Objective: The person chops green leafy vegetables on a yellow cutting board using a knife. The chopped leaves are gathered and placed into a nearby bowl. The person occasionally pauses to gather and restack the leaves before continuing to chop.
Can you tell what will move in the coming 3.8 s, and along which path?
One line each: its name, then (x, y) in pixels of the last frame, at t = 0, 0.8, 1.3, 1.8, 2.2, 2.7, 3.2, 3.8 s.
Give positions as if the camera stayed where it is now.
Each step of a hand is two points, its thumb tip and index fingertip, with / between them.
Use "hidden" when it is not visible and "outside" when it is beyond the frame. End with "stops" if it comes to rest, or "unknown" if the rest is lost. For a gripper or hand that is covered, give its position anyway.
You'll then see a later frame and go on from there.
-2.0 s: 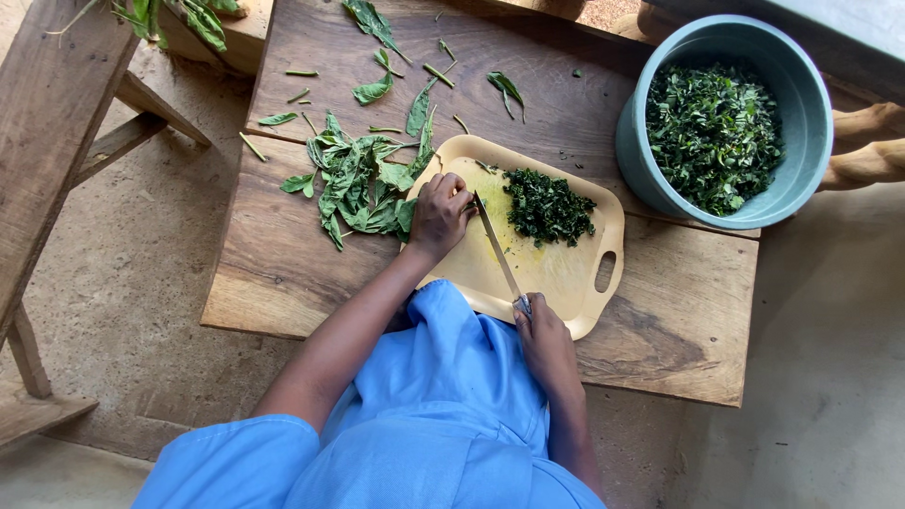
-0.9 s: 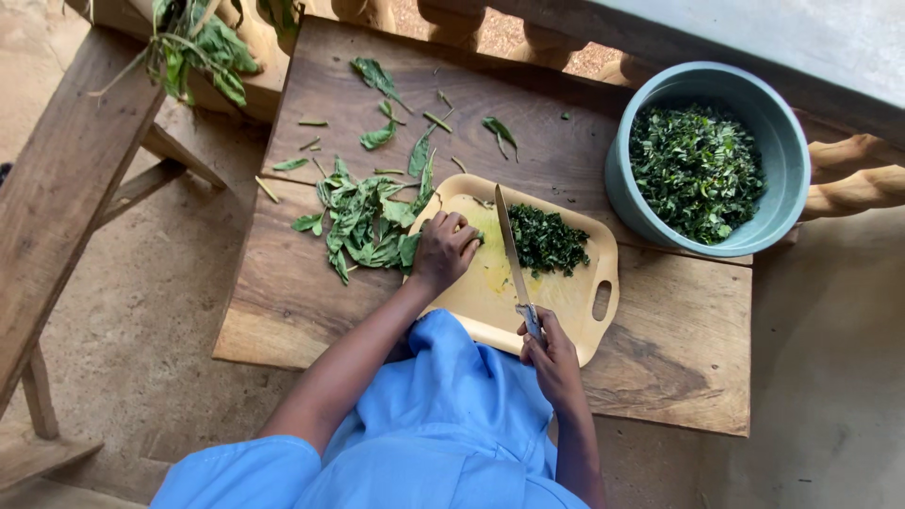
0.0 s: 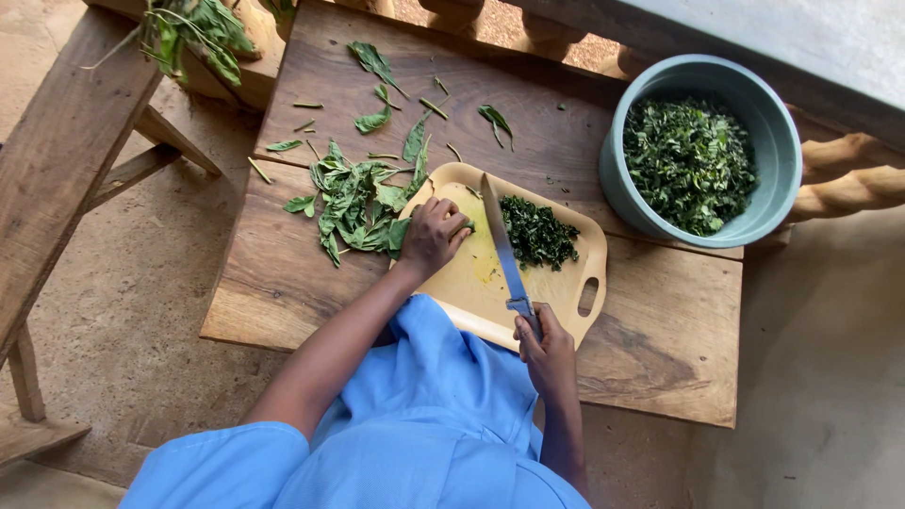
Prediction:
kitchen knife with blue handle: (509, 264) (496, 282) (502, 283) (509, 276) (501, 264) (495, 276) (491, 272) (508, 280)
right hand: (518, 322)/(519, 320) (511, 327)/(514, 323) (517, 324)/(521, 325) (529, 319)/(539, 324) (519, 307)/(535, 314) (504, 316)/(521, 311) (502, 301)/(517, 299) (515, 329)/(528, 332)

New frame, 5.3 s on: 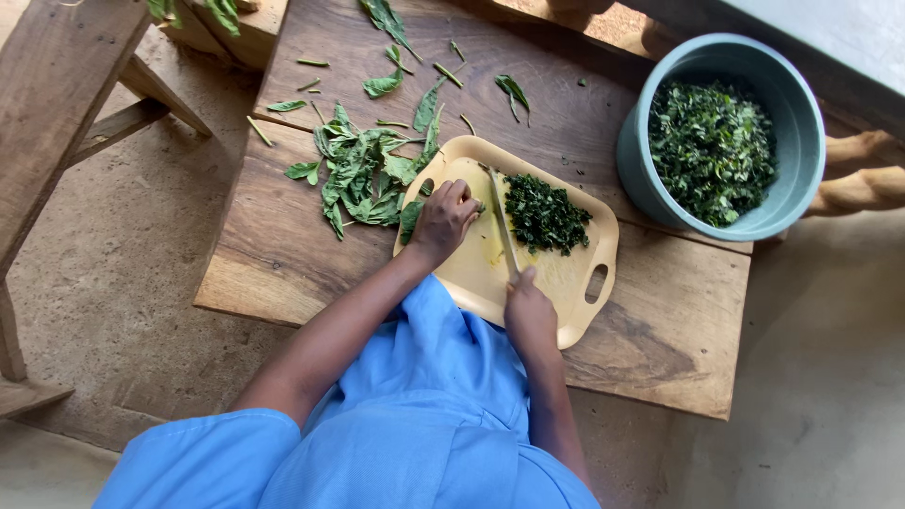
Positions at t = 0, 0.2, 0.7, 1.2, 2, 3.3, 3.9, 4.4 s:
kitchen knife with blue handle: (509, 247) (537, 261) (505, 258) (498, 261) (514, 244) (498, 267) (522, 254) (492, 260)
right hand: (511, 285)/(528, 273) (535, 308)/(549, 303) (511, 302)/(526, 298) (509, 296)/(515, 293) (514, 285)/(528, 285) (511, 300)/(517, 299) (523, 299)/(538, 298) (498, 304)/(512, 296)

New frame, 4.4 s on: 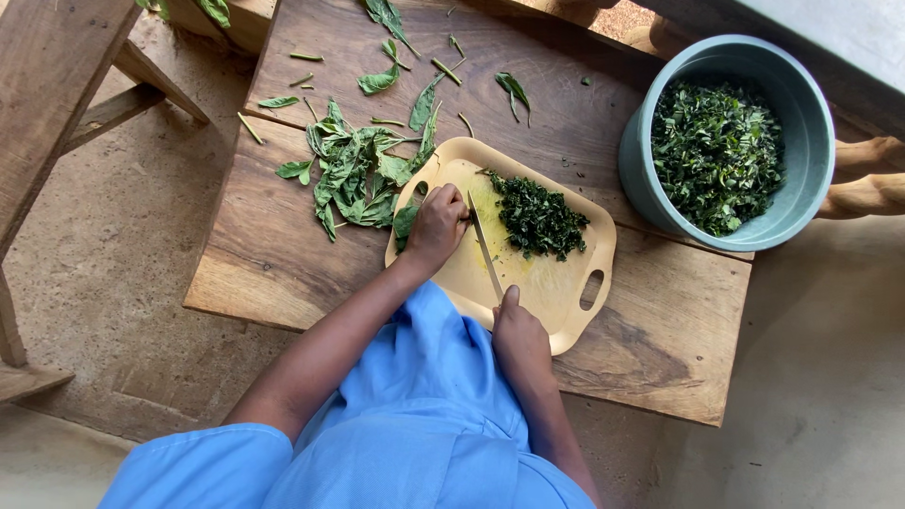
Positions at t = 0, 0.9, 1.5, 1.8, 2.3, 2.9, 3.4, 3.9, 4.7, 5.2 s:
kitchen knife with blue handle: (491, 266) (520, 262) (496, 271) (491, 271) (480, 243) (481, 249) (505, 262) (494, 261) (492, 272) (502, 244)
left hand: (466, 221)/(463, 219) (467, 225)/(465, 217) (467, 204)/(459, 204) (465, 204)/(458, 203) (465, 212)/(462, 204) (465, 209)/(459, 205) (466, 210)/(458, 200) (470, 214)/(462, 213) stops
right hand: (496, 311)/(510, 303) (519, 306)/(532, 297) (507, 324)/(513, 294) (501, 324)/(518, 303) (491, 280)/(501, 268) (489, 283)/(498, 279) (509, 311)/(526, 294) (504, 313)/(518, 299) (493, 315)/(514, 303) (510, 287)/(522, 278)

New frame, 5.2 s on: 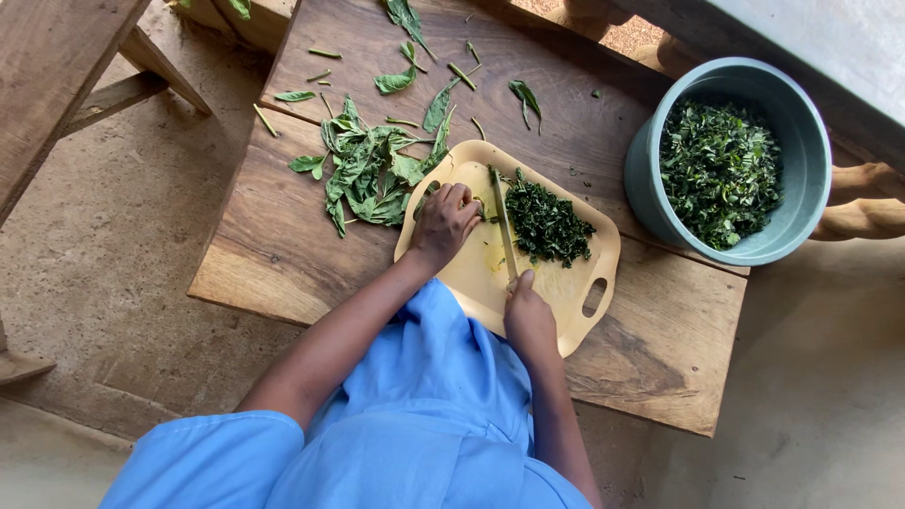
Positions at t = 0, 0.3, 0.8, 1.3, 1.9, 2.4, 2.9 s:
kitchen knife with blue handle: (508, 247) (515, 275) (503, 273) (498, 270) (495, 268) (489, 270) (510, 260)
right hand: (513, 291)/(525, 282) (520, 326)/(528, 310) (509, 318)/(522, 280) (501, 320)/(514, 274) (483, 330)/(508, 279) (486, 328)/(501, 279) (508, 309)/(520, 260)

